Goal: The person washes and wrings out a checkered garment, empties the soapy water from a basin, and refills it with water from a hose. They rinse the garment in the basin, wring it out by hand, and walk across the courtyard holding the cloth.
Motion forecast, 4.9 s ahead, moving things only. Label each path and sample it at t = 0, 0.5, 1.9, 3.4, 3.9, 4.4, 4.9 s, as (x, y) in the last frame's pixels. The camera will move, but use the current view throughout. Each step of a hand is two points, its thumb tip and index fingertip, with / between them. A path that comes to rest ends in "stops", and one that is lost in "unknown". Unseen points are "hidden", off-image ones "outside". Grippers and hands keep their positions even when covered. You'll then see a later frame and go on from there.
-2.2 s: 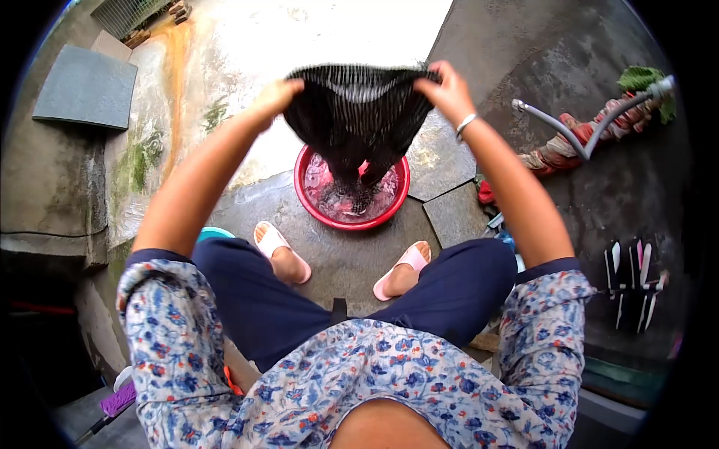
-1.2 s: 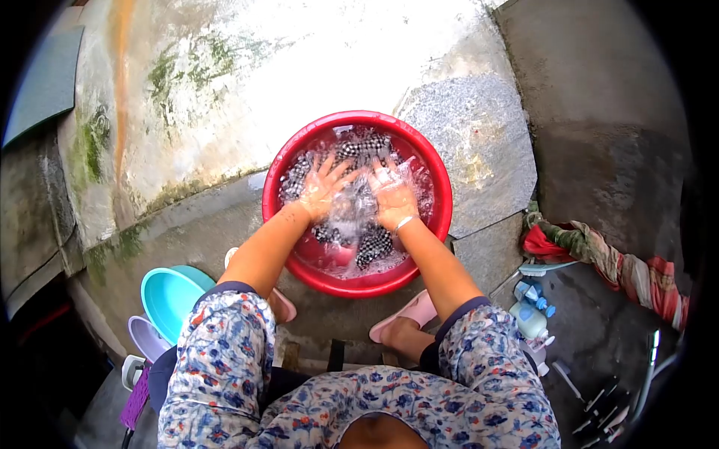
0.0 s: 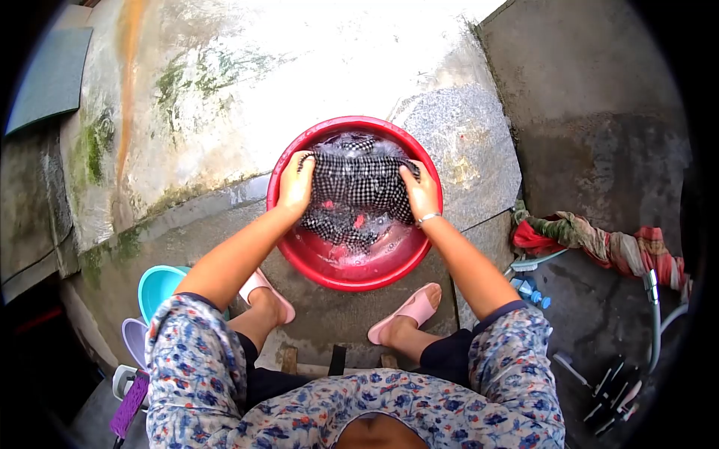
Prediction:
black and white checkered garment: (357, 191) (353, 206) (382, 210) hidden (552, 197) outside outside
left hand: (317, 163)/(313, 157) (336, 171)/(331, 153) (224, 117)/(228, 99) unknown
right hand: (397, 171)/(403, 163) (374, 181)/(377, 165) (546, 160)/(543, 128) unknown

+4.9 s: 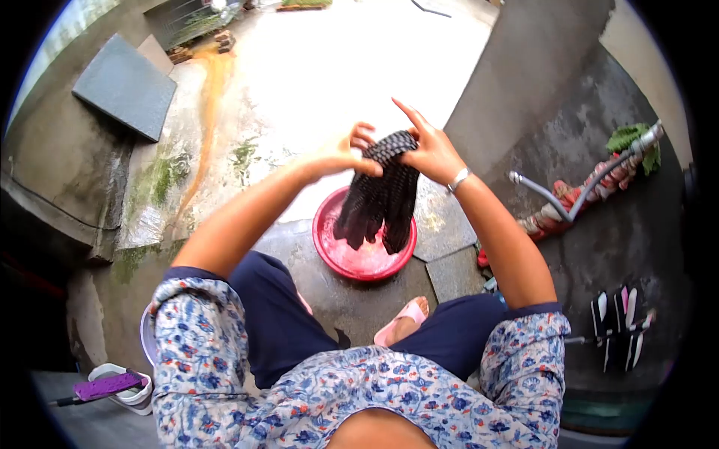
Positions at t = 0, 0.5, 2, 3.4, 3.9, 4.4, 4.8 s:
black and white checkered garment: (380, 191) (364, 195) (370, 164) (368, 159) (356, 162) (327, 157) (338, 157)
left hand: (382, 171)/(379, 133) (366, 163)/(365, 156) (363, 151)/(382, 157) (342, 133)/(379, 145) (351, 139)/(355, 145) (348, 147)/(367, 151) (326, 135)/(360, 150)
right hand: (407, 156)/(396, 102) (408, 158)/(394, 148) (388, 181)/(360, 166) (373, 185)/(376, 178) (373, 183)/(359, 174) (352, 186)/(319, 176) (338, 215)/(340, 208)

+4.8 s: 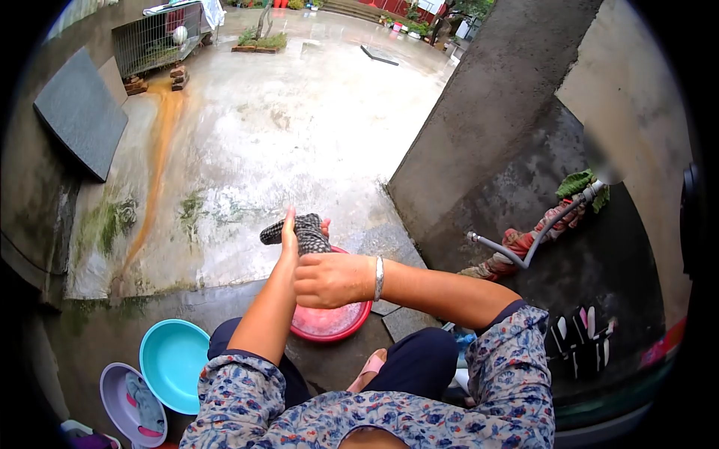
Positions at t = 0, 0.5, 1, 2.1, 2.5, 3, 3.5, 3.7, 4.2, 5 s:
black and white checkered garment: (306, 233) (322, 237) (320, 250) (321, 266) (327, 261) (330, 267) (339, 282) (346, 286) (346, 302) (338, 298)
left hand: (289, 205)/(322, 220) (318, 221)/(319, 224) (332, 249)/(332, 248) (327, 251)/(327, 255) (333, 250)/(336, 254) (325, 234)/(333, 248) (340, 251)/(361, 267) (355, 256)/(366, 272) (367, 282)/(369, 291) (373, 269)/(386, 278)
right hand: (315, 300)/(317, 294) (375, 212)/(387, 220) (348, 265)/(349, 269) (335, 310)/(339, 315) (341, 286)/(333, 298) (357, 268)/(329, 288) (377, 225)/(352, 222) (350, 228)/(342, 231) (345, 262)/(349, 252) (386, 228)/(363, 219)

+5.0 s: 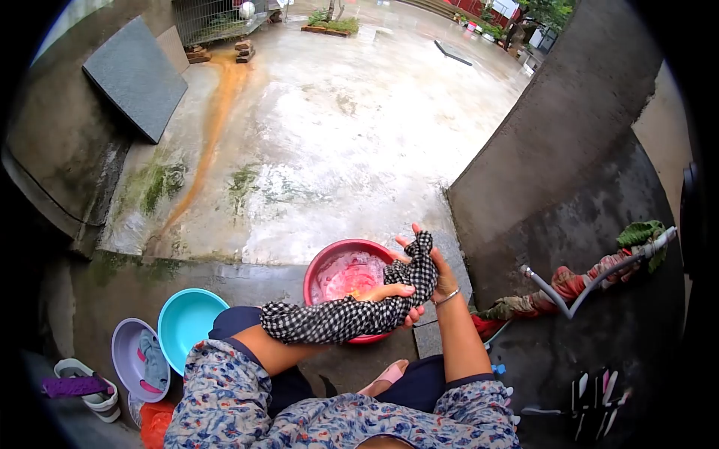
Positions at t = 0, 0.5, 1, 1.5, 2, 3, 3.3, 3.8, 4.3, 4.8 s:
black and white checkered garment: (365, 312) (357, 310) (352, 326) (350, 328) (375, 312) (372, 306) (384, 295) (417, 291) (398, 337) (378, 335)
left hand: (409, 290)/(421, 302) (397, 292)/(415, 308) (384, 315)/(380, 316) (398, 317)/(392, 322) (359, 285)/(368, 307) (367, 249)/(390, 281) (350, 234)/(365, 235) (428, 306)/(430, 278) (413, 362)/(428, 349) (409, 365)/(421, 356)
right hand: (434, 247)/(412, 230) (408, 258)/(399, 257) (371, 275)/(375, 269) (383, 279)/(382, 272) (419, 274)/(426, 260) (344, 414)/(350, 407) (405, 378)/(420, 367) (467, 258)/(460, 267) (383, 283)/(383, 291) (353, 301)/(356, 308)

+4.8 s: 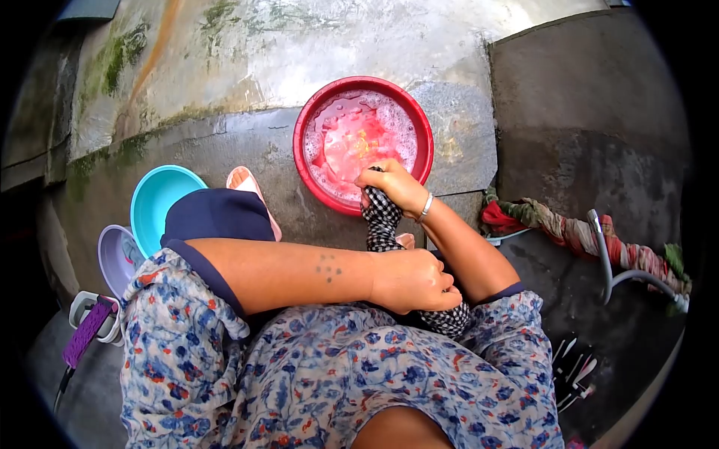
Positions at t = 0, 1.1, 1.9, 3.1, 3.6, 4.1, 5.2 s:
black and white checkered garment: (391, 245) (392, 171) (493, 269) (390, 162) (373, 238) (430, 346) (404, 232)
left hand: (425, 300)/(443, 293) (394, 88)/(399, 104) (451, 289)/(461, 272) (395, 91)/(470, 139) (436, 166)/(444, 171) (449, 260)/(486, 300) (438, 218)/(427, 220)
right hand: (359, 180)/(363, 192) (426, 231)/(438, 229) (398, 177)/(418, 200) (525, 69)/(474, 33) (438, 82)/(455, 52) (627, 291)/(665, 234) (473, 175)/(497, 151)

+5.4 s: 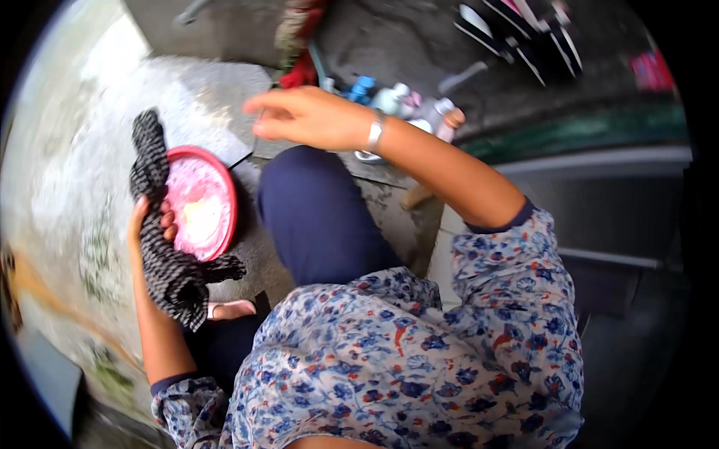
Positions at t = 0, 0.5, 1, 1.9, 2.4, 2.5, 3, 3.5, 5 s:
black and white checkered garment: (164, 230) (193, 240) (202, 194) (244, 207) (239, 232) (234, 233) (231, 245) (269, 251) (203, 262)
smartphone: hidden hidden (401, 375) (390, 382) (455, 279) (469, 243) (342, 205) (384, 210) (533, 233)
left hand: (140, 200)/(160, 193) (143, 211)/(161, 195) (157, 180)/(171, 166) (194, 173)/(216, 159) (217, 181)/(228, 188) (224, 185)/(228, 192) (257, 196)/(242, 178) (281, 206)/(279, 192) (178, 216)/(187, 214)
right hand: (256, 134)/(249, 112) (449, 249)/(444, 250) (417, 340)/(412, 344) (376, 392)/(396, 382) (455, 305)/(456, 284) (469, 280)/(477, 238) (402, 225)/(347, 139) (436, 253)/(440, 150) (541, 250)/(517, 205)

